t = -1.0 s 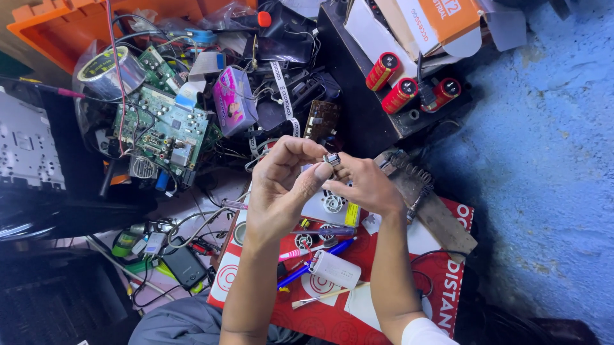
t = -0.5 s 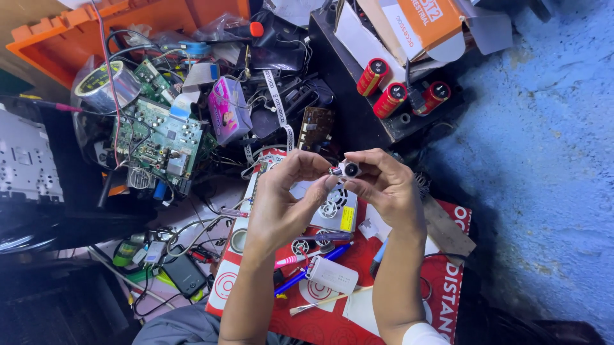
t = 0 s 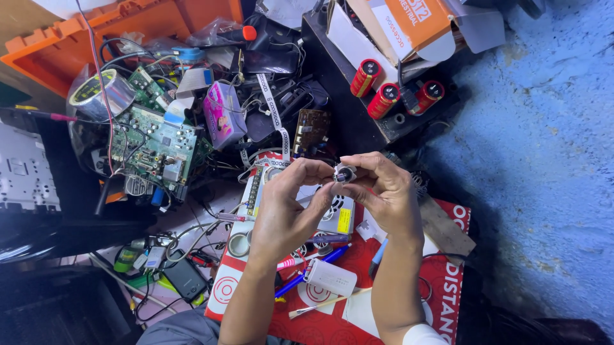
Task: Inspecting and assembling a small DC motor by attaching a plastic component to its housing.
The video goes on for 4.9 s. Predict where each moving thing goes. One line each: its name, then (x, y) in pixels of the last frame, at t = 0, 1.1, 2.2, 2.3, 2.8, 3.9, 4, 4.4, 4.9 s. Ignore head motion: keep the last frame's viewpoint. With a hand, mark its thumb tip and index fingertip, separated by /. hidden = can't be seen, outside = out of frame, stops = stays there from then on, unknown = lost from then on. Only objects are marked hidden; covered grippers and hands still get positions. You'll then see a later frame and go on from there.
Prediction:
left hand: (333, 184)/(333, 173) (334, 177)/(331, 167) (339, 183)/(343, 169) stops
right hand: (341, 186)/(342, 161) (341, 177)/(338, 157) (351, 185)/(351, 164) (352, 182)/(350, 164) (353, 180)/(350, 161) stops

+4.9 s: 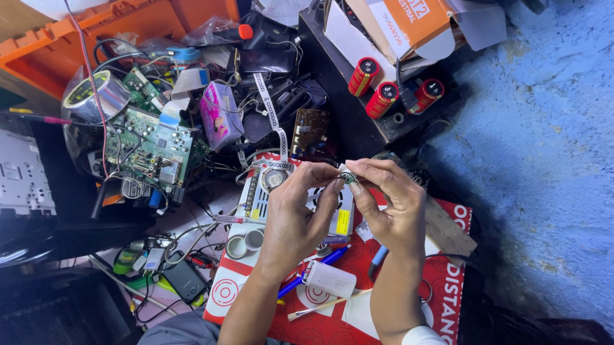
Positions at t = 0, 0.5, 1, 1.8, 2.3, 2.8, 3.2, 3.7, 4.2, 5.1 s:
right hand: (351, 182)/(348, 166) (350, 180)/(353, 167) (353, 181)/(352, 170) (352, 183)/(352, 173) (351, 182)/(352, 173) (351, 182)/(352, 173) (351, 181)/(350, 173) (351, 183)/(352, 174) (351, 185)/(353, 174) (354, 189)/(352, 184)

